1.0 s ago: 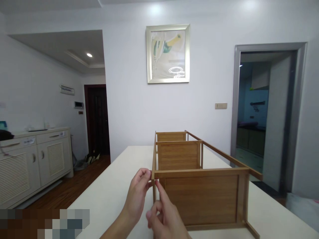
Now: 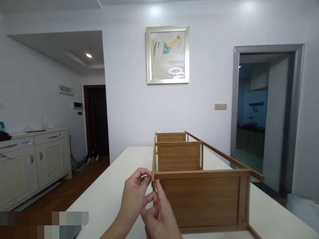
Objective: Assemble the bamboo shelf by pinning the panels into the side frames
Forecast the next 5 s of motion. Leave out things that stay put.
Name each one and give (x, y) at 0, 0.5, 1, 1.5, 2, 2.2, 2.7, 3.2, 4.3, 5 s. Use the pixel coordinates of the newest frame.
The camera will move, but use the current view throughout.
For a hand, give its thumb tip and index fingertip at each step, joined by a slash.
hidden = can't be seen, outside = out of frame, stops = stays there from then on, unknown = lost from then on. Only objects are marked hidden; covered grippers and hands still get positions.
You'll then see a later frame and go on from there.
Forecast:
left hand: (154, 173)/(151, 175) (151, 169)/(150, 182) (149, 172)/(150, 177) (149, 168)/(149, 180) (150, 170)/(149, 178) (149, 172)/(150, 177) (149, 167)/(148, 180) (149, 172)/(149, 181) (147, 171)/(148, 177) (149, 162)/(147, 179)

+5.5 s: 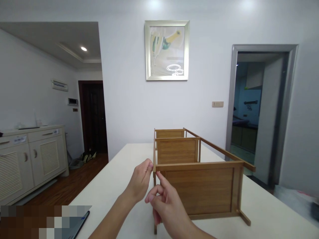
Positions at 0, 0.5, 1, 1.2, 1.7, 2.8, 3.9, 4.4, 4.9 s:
left hand: (153, 162)/(151, 174) (153, 161)/(149, 173) (152, 161)/(149, 173) (153, 163)/(150, 173) (151, 166)/(151, 171) (152, 166)/(153, 174) (164, 204)/(161, 206) (155, 213)/(149, 202) outside
right hand: (149, 195)/(158, 171) (150, 195)/(158, 171) (150, 196)/(157, 171) (150, 196)/(157, 171) (150, 196)/(157, 171) (152, 198)/(155, 173) outside outside outside

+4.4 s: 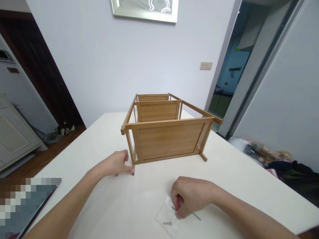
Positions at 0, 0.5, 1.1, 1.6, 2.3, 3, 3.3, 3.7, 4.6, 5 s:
small metal screw: (174, 208) (164, 194) (154, 178) (129, 162) (131, 164) stops
left hand: (134, 169)/(128, 161) (156, 189)/(158, 186) (157, 173)/(154, 175) (128, 162)/(129, 163) (127, 165)/(132, 167) (128, 166)/(132, 165) (128, 166)/(131, 166) (128, 167)/(132, 167) (129, 165)/(131, 163) (129, 164)/(131, 163)
right hand: (181, 217)/(178, 211) (167, 194)/(167, 194) (153, 175)/(154, 180) (164, 163)/(163, 167) (149, 164)/(147, 162) (151, 162)/(150, 163) stops

